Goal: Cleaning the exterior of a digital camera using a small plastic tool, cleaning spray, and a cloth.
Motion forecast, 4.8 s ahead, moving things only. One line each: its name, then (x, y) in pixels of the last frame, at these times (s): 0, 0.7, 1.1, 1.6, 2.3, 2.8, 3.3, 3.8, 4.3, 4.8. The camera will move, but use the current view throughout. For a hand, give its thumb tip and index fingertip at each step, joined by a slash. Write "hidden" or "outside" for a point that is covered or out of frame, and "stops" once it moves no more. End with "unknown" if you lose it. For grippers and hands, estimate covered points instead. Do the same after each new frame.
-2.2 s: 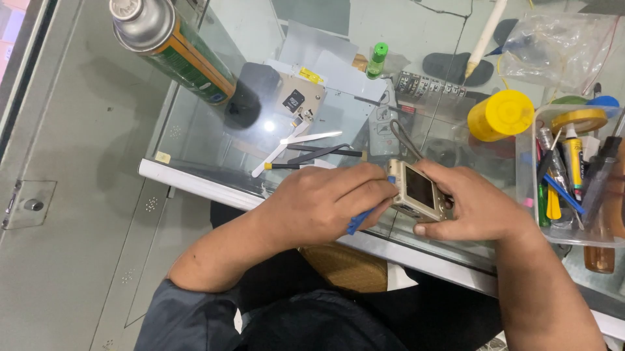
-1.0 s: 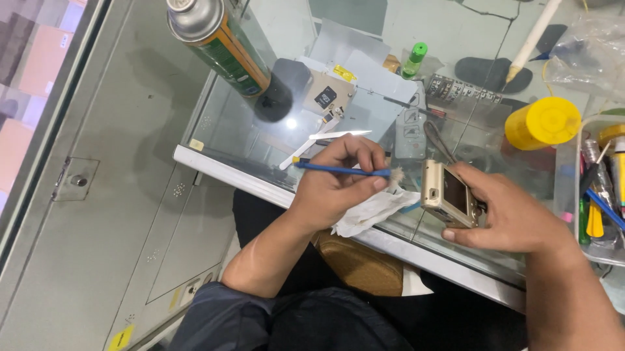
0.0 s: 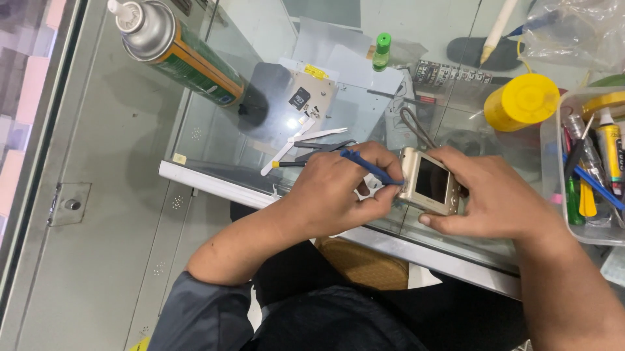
silver digital camera: (430, 182) (428, 183) (428, 183) (429, 175) (433, 176) (438, 179) (433, 179) (430, 176) (425, 174) (423, 171)
small blue plastic brush tool: (371, 168) (382, 188) (388, 200) (375, 154) (346, 184) (352, 248) (363, 223) (384, 229) (370, 198) (381, 189)
left hand: (392, 189)/(393, 174) (391, 180)/(394, 181) (382, 193)/(391, 188) (389, 174)/(392, 159) (381, 196)/(380, 177) (383, 214)/(401, 207) (384, 206)/(394, 200) (386, 191)/(395, 192) (382, 180)/(389, 179) (380, 172)/(391, 173)
right hand: (425, 223)/(419, 169) (424, 222)/(418, 172) (424, 223)/(417, 170) (424, 216)/(427, 163) (428, 208)/(434, 152) (432, 207)/(436, 154) (433, 211)/(435, 154) (431, 208)/(433, 149) (426, 208)/(426, 151) (423, 206)/(422, 149)

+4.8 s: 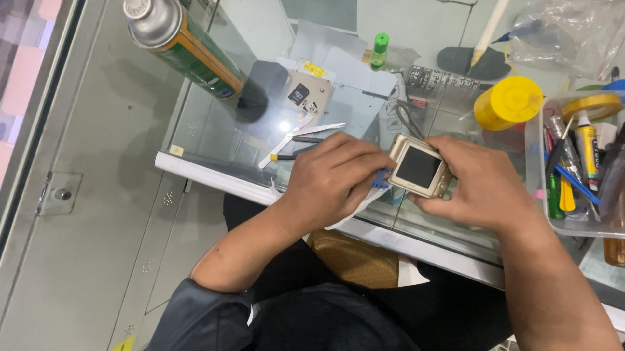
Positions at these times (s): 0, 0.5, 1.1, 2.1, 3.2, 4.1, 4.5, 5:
silver digital camera: (418, 167) (416, 170) (412, 171) (415, 168) (417, 188) (453, 163) (462, 157) (474, 157)
small blue plastic brush tool: (381, 179) (373, 183) (361, 180) (366, 181) (390, 202) (256, 106) (264, 104) (265, 113)
left hand: (380, 163)/(391, 164) (381, 172)/(394, 166) (385, 177)/(396, 174) (388, 179)/(392, 173) (410, 190)/(419, 181) (247, 128)/(246, 126) (253, 119)/(249, 114) (457, 215)/(504, 87)
right hand: (418, 200)/(418, 146) (415, 204)/(419, 151) (415, 202)/(423, 153) (417, 204)/(422, 148) (414, 215)/(417, 160) (447, 197)/(421, 163) (474, 192)/(417, 165) (500, 175)/(445, 129)

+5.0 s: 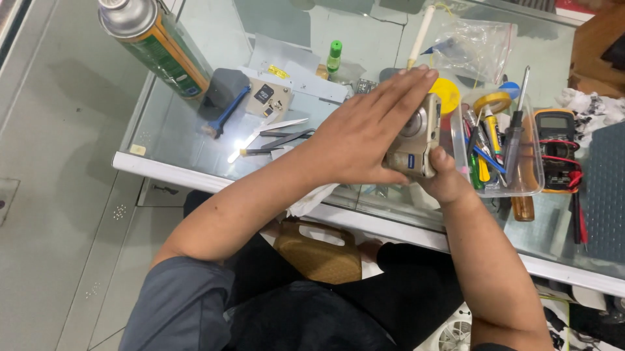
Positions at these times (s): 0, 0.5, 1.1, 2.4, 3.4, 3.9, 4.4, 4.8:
silver digital camera: (416, 137) (385, 98) (394, 128) (397, 144) (393, 140) (425, 116) (419, 111) (416, 111)
left hand: (408, 189)/(432, 76) (386, 142)/(399, 68) (388, 147)/(403, 97) (396, 137)/(409, 117) (386, 124)/(405, 116) (393, 152)/(408, 90) (405, 142)/(406, 112) (405, 137)/(404, 109)
right hand: (436, 148)/(392, 118) (410, 155)/(437, 127) (380, 158)/(402, 101) (371, 165)/(397, 112) (378, 154)/(397, 106) (401, 150)/(435, 89) (420, 134)/(432, 85) (412, 138)/(428, 87)

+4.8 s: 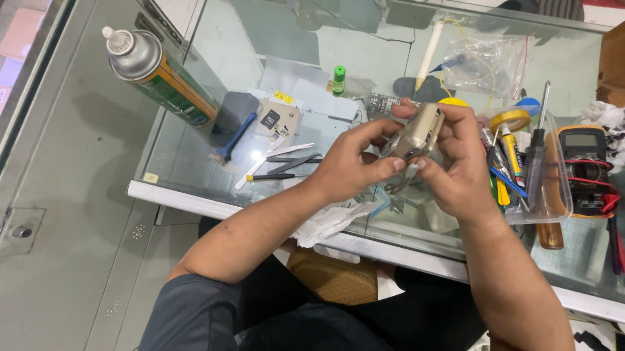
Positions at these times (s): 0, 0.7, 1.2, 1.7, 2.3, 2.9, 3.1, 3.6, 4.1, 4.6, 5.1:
silver digital camera: (416, 136) (423, 136) (420, 154) (411, 146) (401, 143) (397, 146) (398, 146) (401, 144) (398, 147) (386, 151) (379, 152)
left hand: (405, 163)/(406, 131) (404, 169)/(409, 118) (401, 186)/(404, 120) (397, 168)/(402, 108) (395, 169)/(398, 112) (395, 171)/(393, 113) (396, 171)/(393, 114) (394, 171)/(397, 110) (399, 173)/(396, 118) (375, 175)/(379, 121) (370, 181)/(365, 120)
right hand: (410, 166)/(428, 111) (445, 166)/(453, 107) (447, 198)/(466, 127) (428, 176)/(437, 105) (419, 178)/(436, 103) (411, 184)/(439, 101) (411, 185)/(441, 99) (411, 183)/(447, 94) (411, 187)/(438, 101) (420, 166)/(412, 124) (402, 168)/(403, 125)

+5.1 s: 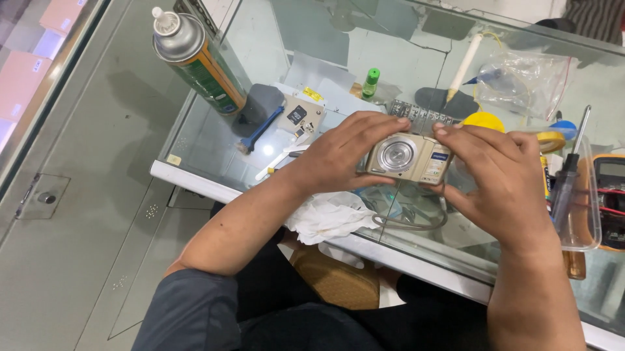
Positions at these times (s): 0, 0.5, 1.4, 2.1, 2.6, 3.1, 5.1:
silver digital camera: (410, 159) (409, 161) (398, 184) (394, 185) (406, 191) stops
green and orange spray can: (201, 65) (201, 65) (201, 65) (201, 65) (205, 84) (324, 241) hidden
left hand: (396, 187)/(402, 125) (395, 194)/(402, 129) (374, 206)/(401, 150) (242, 70)/(151, 26) (200, 56)/(153, 28) (355, 236)/(365, 173) unknown
right hand: (430, 177)/(439, 134) (422, 195)/(435, 139) (425, 218)/(416, 164) (408, 213)/(413, 161) (407, 218)/(413, 158) (408, 222)/(413, 165) (411, 221)/(418, 165)

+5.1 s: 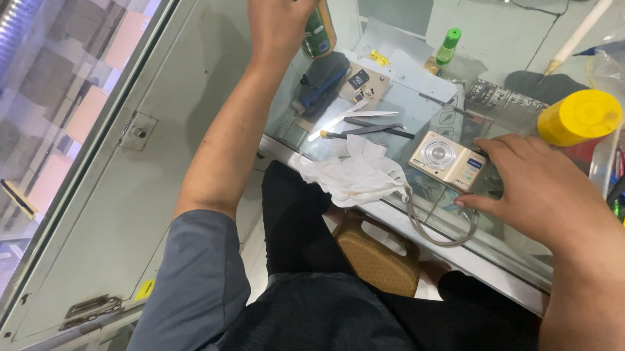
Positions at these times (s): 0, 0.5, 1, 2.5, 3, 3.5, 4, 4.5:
silver digital camera: (448, 161) (448, 161) (448, 161) (448, 161) (448, 161) (448, 161) (471, 155) (471, 155)
white cleaning cloth: (355, 173) (355, 173) (382, 175) (484, 140) (460, 154) (412, 139) (467, 167) (458, 172)
right hand: (460, 204)/(482, 144) (458, 204)/(482, 143) (456, 203)/(479, 144) (480, 153)/(491, 148) (485, 186)/(469, 158) (454, 204)/(480, 136) (458, 198)/(476, 152) (458, 199)/(477, 153)

